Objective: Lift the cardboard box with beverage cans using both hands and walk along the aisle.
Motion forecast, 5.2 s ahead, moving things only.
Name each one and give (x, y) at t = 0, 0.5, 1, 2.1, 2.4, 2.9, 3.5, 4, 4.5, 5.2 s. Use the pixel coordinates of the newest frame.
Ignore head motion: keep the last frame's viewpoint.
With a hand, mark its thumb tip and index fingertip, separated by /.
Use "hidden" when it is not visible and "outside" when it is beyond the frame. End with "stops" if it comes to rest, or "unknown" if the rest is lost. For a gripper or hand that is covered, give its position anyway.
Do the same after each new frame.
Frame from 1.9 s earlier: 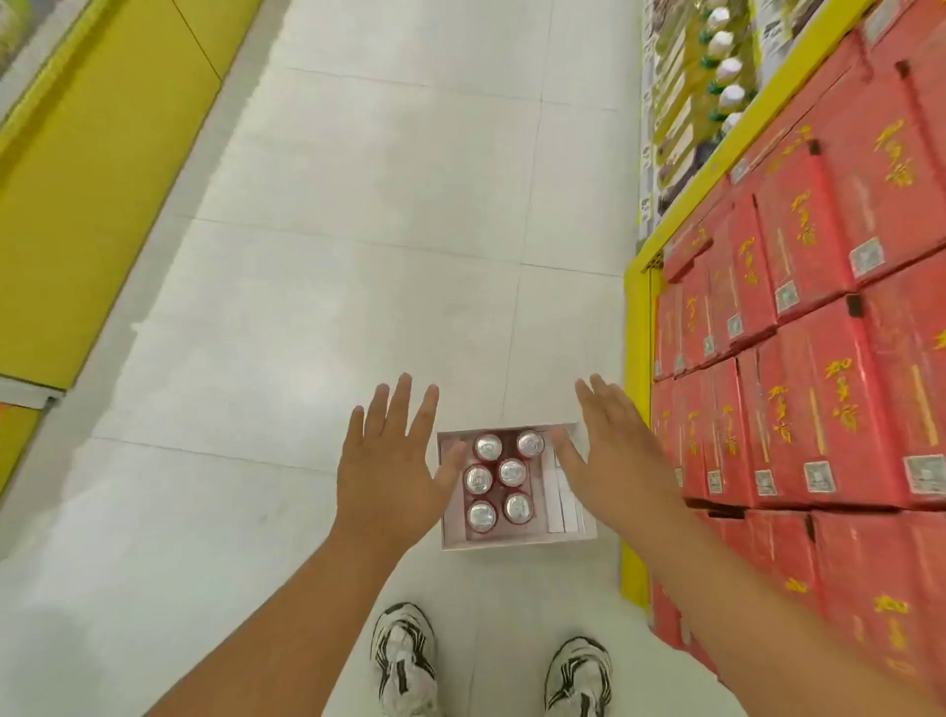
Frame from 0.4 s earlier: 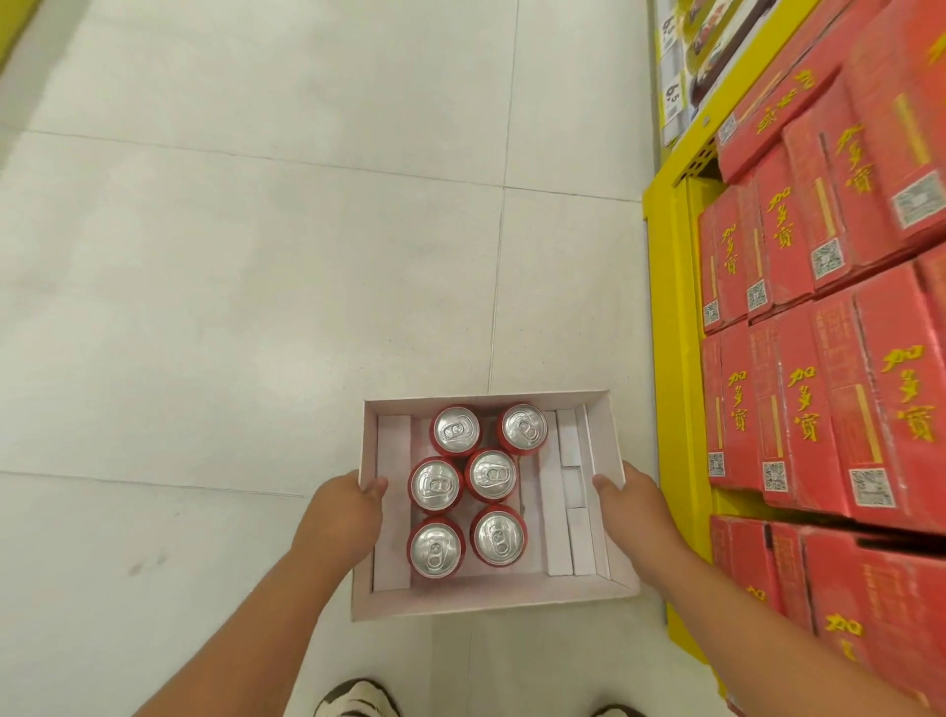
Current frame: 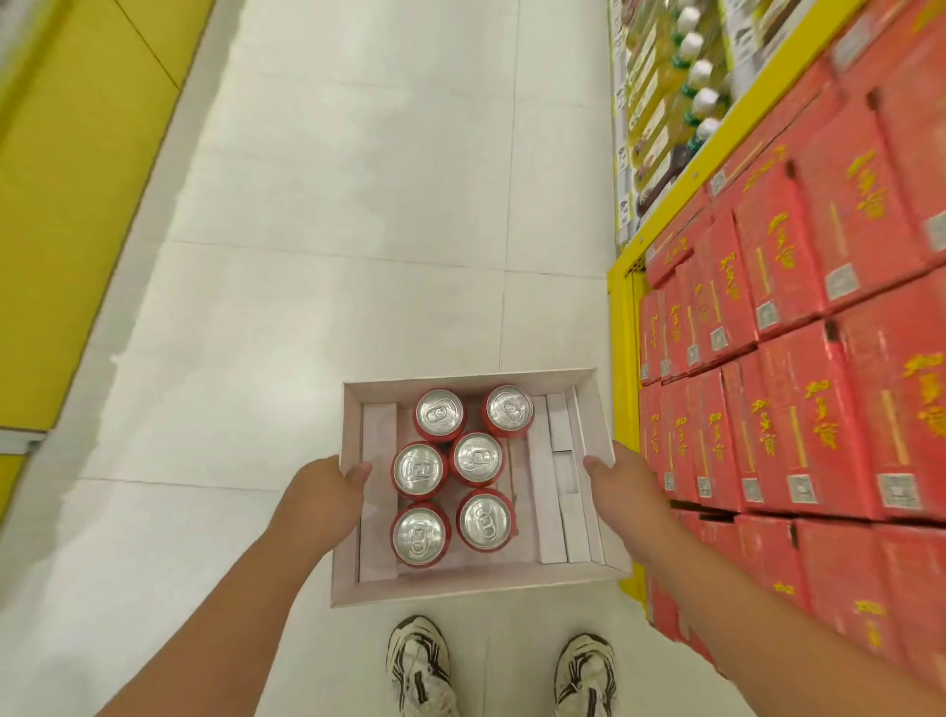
open white cardboard box: (476, 486) (430, 228) outside outside outside outside outside outside outside outside
red cola can: (439, 415) (339, 63) outside outside outside outside outside outside outside outside
red cola can: (508, 411) (521, 84) outside outside outside outside outside outside outside outside
red cola can: (418, 470) (277, 194) outside outside outside outside outside outside outside outside
red cola can: (476, 458) (432, 178) outside outside outside outside outside outside outside outside
red cola can: (420, 535) (257, 347) outside outside outside outside outside outside outside outside
red cola can: (485, 520) (442, 320) outside outside outside outside outside outside outside outside
left hand: (361, 457)/(358, 487) (150, 176)/(119, 237) outside outside outside outside outside outside outside outside
right hand: (590, 453)/(598, 438) (742, 200)/(711, 205) outside outside outside outside outside outside outside outside

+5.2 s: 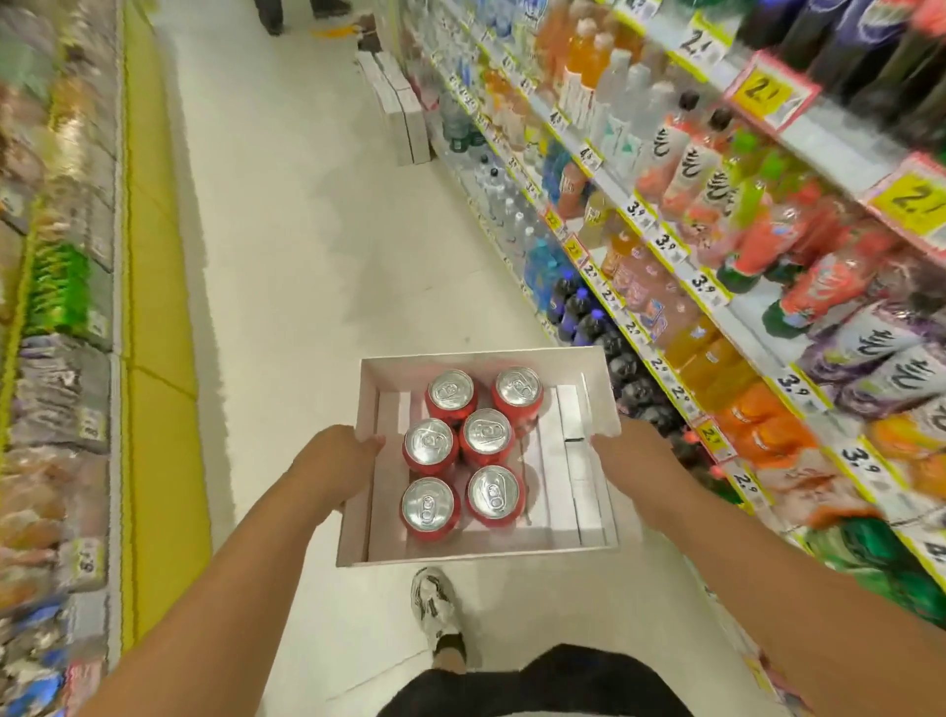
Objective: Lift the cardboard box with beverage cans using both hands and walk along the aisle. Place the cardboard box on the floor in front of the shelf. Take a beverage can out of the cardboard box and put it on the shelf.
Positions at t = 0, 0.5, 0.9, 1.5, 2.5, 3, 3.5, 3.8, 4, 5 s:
open white cardboard box: (480, 454) (461, 303) (463, 256) (486, 301) (526, 390) (525, 392) (526, 380) stops
red cola can: (451, 395) (455, 258) (471, 220) (505, 275) (540, 373) (539, 374) (538, 370) (540, 374) (541, 374) (541, 359)
red cola can: (517, 393) (502, 272) (506, 242) (523, 299) (551, 394) (551, 395) (547, 387) stops
red cola can: (429, 446) (426, 256) (444, 203) (484, 259) (521, 364) (520, 366) (520, 353) stops
red cola can: (485, 436) (468, 292) (473, 249) (497, 296) (533, 390) stops
red cola can: (429, 507) (410, 306) (422, 241) (463, 278) (506, 375) stops
red cola can: (494, 495) (456, 315) (456, 258) (479, 298) (516, 392) stops
left hand: (378, 435)/(373, 458) (395, 263)/(393, 283) (424, 213)/(415, 231) (474, 263)/(467, 273) (520, 357)/(514, 362) (519, 358)/(512, 362) (533, 373)/(540, 360) (540, 380)/(543, 369) (546, 383)/(543, 372) (540, 370)/(545, 355)
right hand: (602, 443)/(590, 438) (553, 323)/(543, 316) (531, 285)/(534, 284) (526, 332)/(525, 319) (546, 424)/(547, 419) (546, 426)/(547, 422) (549, 392)/(562, 394) (543, 388)/(552, 391) (544, 387)/(556, 391) (546, 379)/(559, 387)

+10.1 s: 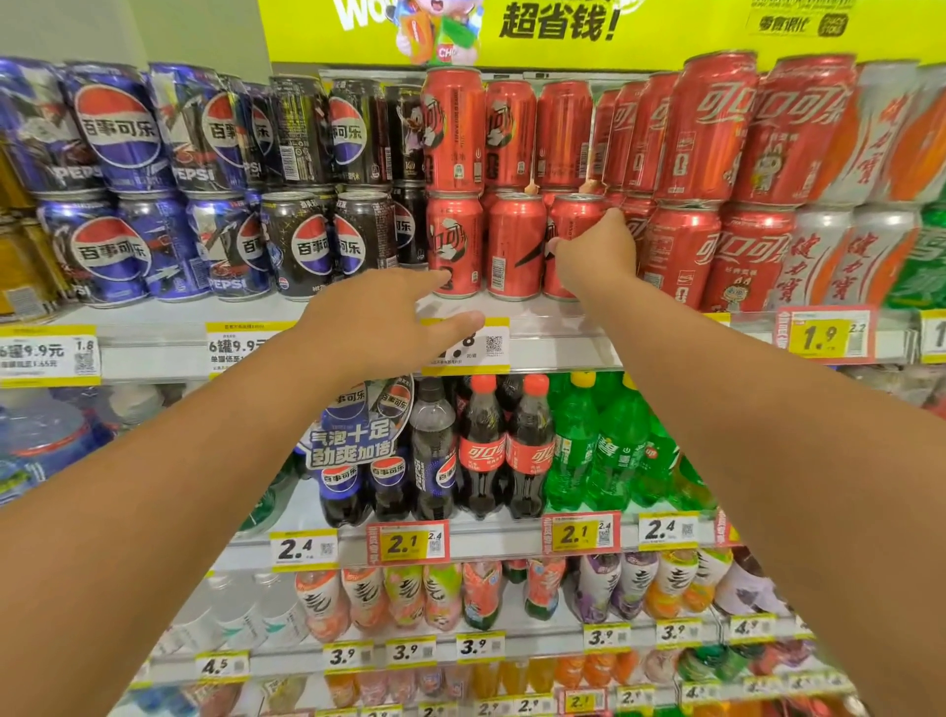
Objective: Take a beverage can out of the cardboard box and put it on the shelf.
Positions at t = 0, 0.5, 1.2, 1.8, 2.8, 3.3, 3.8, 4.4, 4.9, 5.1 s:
left hand: (483, 313)/(447, 269) (468, 329)/(440, 273) (482, 514)/(455, 429) outside/(358, 655) outside outside outside outside outside outside
right hand: (549, 236)/(590, 223) (548, 240)/(573, 234) (508, 515)/(512, 433) outside/(416, 642) outside outside outside outside outside outside

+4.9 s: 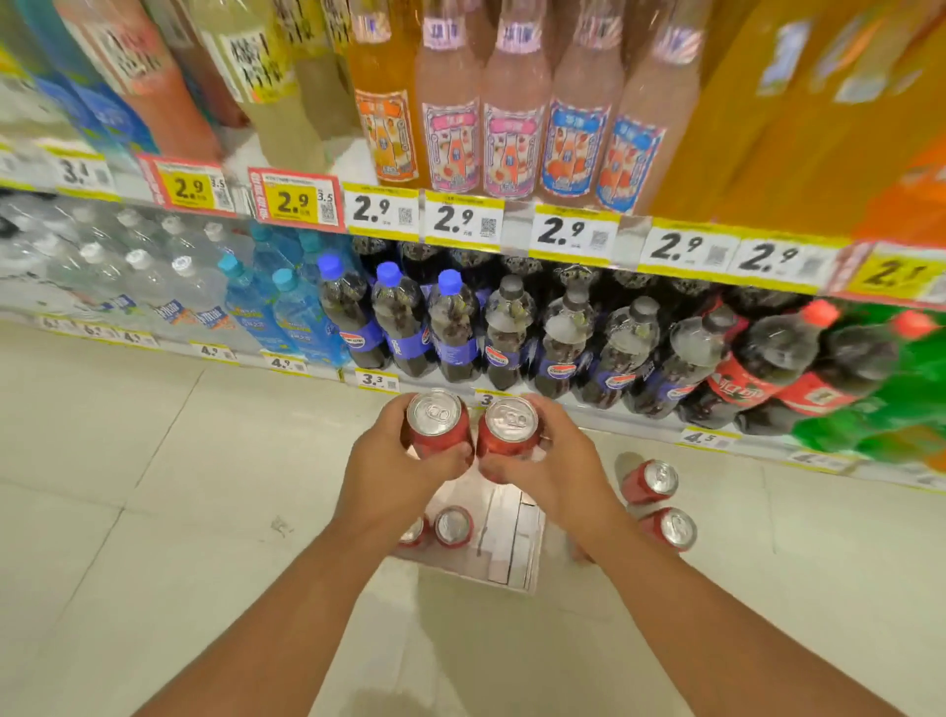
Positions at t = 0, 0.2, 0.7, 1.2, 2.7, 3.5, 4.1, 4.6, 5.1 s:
red cola can: (438, 424) (467, 279) hidden hidden hidden hidden hidden hidden hidden
red cola can: (507, 432) (608, 324) hidden hidden hidden hidden hidden hidden hidden
left hand: (465, 457)/(439, 404) (517, 378)/(471, 268) unknown
right hand: (482, 469)/(508, 408) (564, 394)/(619, 286) unknown

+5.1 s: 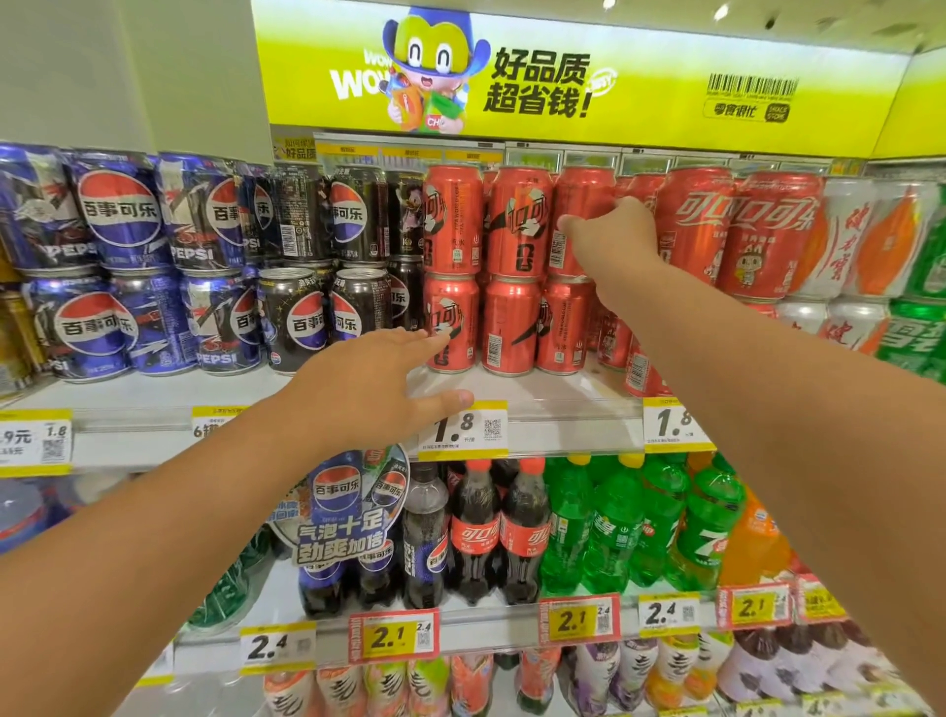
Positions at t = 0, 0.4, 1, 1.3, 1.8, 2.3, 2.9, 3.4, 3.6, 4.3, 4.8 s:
left hand: (471, 391)/(457, 319) (476, 393)/(456, 323) (468, 415)/(452, 341) (459, 492)/(428, 402) outside/(435, 708) outside outside outside outside outside outside
right hand: (560, 208)/(604, 207) (557, 213)/(596, 214) (513, 352)/(536, 311) (511, 516)/(524, 424) outside/(542, 680) outside outside outside outside outside outside

